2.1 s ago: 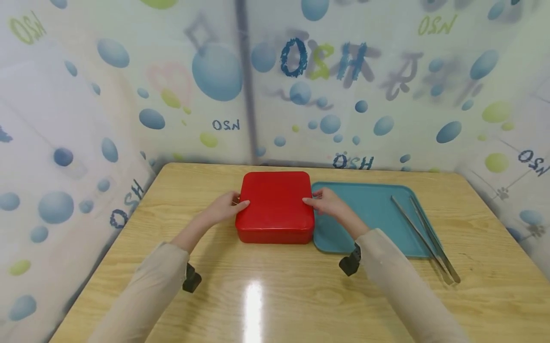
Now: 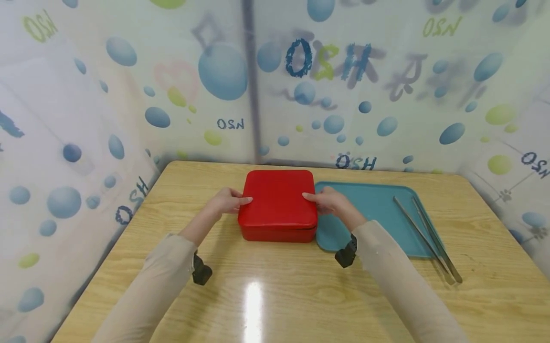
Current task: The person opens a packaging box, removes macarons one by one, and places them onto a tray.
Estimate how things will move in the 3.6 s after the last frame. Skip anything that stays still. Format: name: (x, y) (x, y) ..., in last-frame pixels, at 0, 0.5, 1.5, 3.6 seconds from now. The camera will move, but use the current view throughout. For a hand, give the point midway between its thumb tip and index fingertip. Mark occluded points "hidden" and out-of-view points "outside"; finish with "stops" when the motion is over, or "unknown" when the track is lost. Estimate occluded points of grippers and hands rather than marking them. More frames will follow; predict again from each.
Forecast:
red square box lid: (278, 197) (262, 193) (207, 194) (199, 209)
left hand: (242, 199) (224, 194) (171, 195) (168, 205)
right hand: (303, 198) (285, 197) (230, 200) (213, 205)

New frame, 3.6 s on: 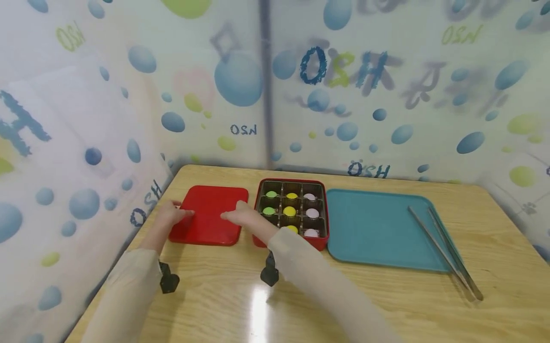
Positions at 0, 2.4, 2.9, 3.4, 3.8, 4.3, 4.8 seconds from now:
metal tongs: (447, 252) hidden (406, 211) (353, 186) (324, 183) (308, 173) (301, 167)
left hand: (181, 209) (254, 196) stops

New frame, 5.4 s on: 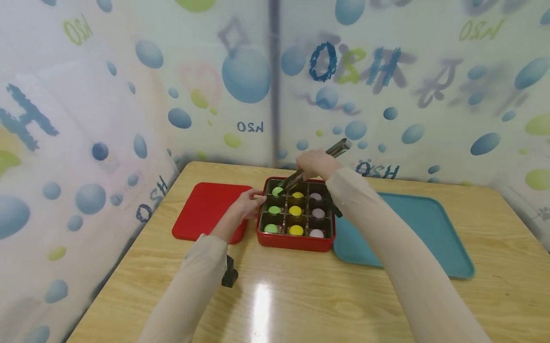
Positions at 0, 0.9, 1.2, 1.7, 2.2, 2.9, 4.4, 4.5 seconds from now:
metal tongs: (315, 167) (298, 165) (303, 163) (327, 157) (377, 157) (390, 177) (319, 187) (318, 187)
green macaron: (278, 191) (277, 192) (278, 190) (290, 181) (333, 179) (353, 201) stops
right hand: (297, 176) (283, 175) (292, 174) (311, 169) (356, 167) (371, 187) (304, 194) (302, 194)

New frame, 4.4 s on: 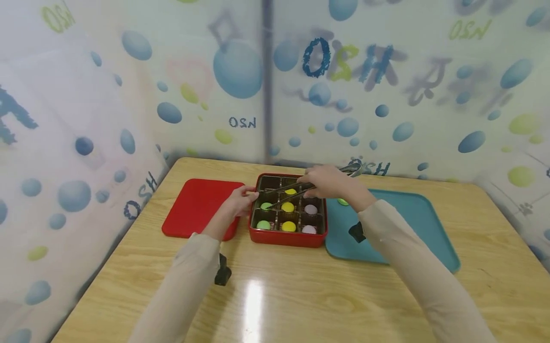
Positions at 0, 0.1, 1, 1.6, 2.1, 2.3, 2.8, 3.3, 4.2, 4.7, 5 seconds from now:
metal tongs: (312, 184) (311, 184) (303, 180) (325, 176) (368, 173) (392, 173) (428, 184) (427, 179) (328, 198) (298, 192) (292, 190)
green macaron: (266, 206) (266, 206) (266, 203) (276, 194) (312, 187) (335, 184) (376, 198) stops
right hand: (296, 190) (295, 190) (287, 190) (307, 183) (347, 179) (370, 180) (404, 191) (400, 188) (310, 205) (286, 205) (283, 204)

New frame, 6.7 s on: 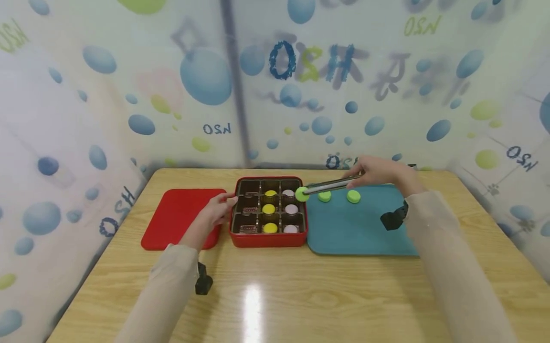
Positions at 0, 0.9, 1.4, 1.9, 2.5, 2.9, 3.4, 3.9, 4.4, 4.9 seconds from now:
metal tongs: (358, 180) (435, 199) (441, 201) (435, 194) (353, 176) (316, 172) (301, 164) (291, 163) (301, 164) (321, 163)
green macaron: (302, 193) (374, 194) stops
right hand: (342, 187) (415, 197) (419, 200) (409, 193) (337, 179) (301, 176) (287, 174) (282, 176) (285, 174) (304, 171)

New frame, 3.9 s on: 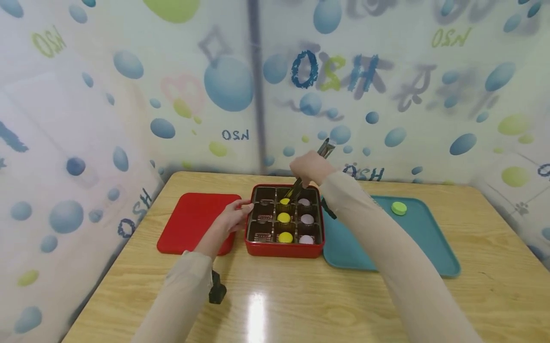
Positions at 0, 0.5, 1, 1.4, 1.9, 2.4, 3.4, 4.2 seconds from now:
metal tongs: (309, 172) (319, 174) (340, 173) (372, 176) (398, 187) (394, 200) (348, 187) (309, 186)
yellow macaron: (285, 201) (284, 197) (293, 193) (319, 194) (343, 206) (346, 222) stops
right hand: (299, 185) (303, 183) (323, 181) (353, 183) (378, 196) (376, 207) (332, 194) (298, 196)

